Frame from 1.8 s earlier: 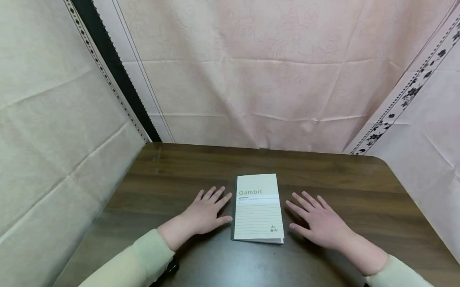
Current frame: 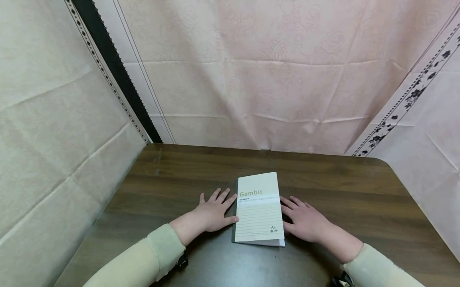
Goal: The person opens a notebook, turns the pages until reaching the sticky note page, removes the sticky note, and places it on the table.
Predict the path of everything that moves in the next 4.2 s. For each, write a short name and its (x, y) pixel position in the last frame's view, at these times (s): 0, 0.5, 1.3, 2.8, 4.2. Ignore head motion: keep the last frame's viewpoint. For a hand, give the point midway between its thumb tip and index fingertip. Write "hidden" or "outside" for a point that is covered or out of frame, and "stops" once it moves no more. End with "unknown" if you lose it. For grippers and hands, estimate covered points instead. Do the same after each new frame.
cream Gambit lined notebook: (259, 209) (259, 209) (260, 210) (256, 212) (234, 210)
left hand: (236, 206) (250, 199) (279, 202) (235, 182) (196, 204)

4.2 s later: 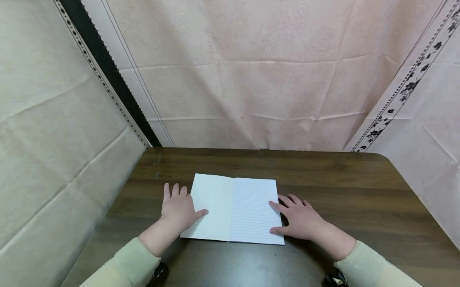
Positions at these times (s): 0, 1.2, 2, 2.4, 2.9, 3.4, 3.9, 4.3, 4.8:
left hand: (195, 206) (225, 204) (232, 208) unknown

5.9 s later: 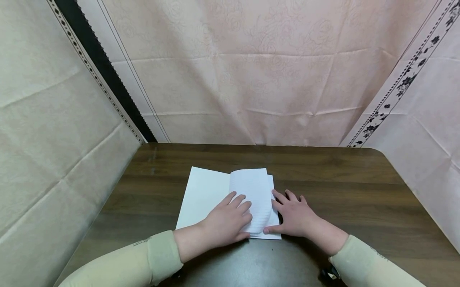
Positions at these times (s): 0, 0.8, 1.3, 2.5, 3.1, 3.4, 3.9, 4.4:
left hand: (246, 227) (241, 213) (214, 198) (180, 222) (180, 222) (188, 217) (220, 208) (227, 200)

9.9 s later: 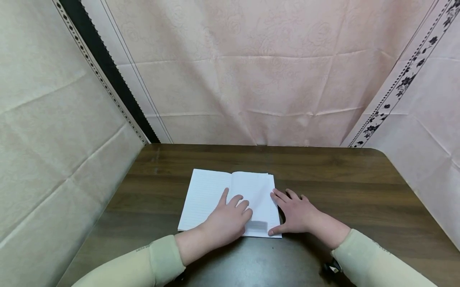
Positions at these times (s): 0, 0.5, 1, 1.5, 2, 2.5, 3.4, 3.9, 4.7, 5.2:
left hand: (244, 219) (223, 201) (201, 203) (191, 206) (182, 215) (180, 225) (188, 216) (221, 204) (227, 201) unknown

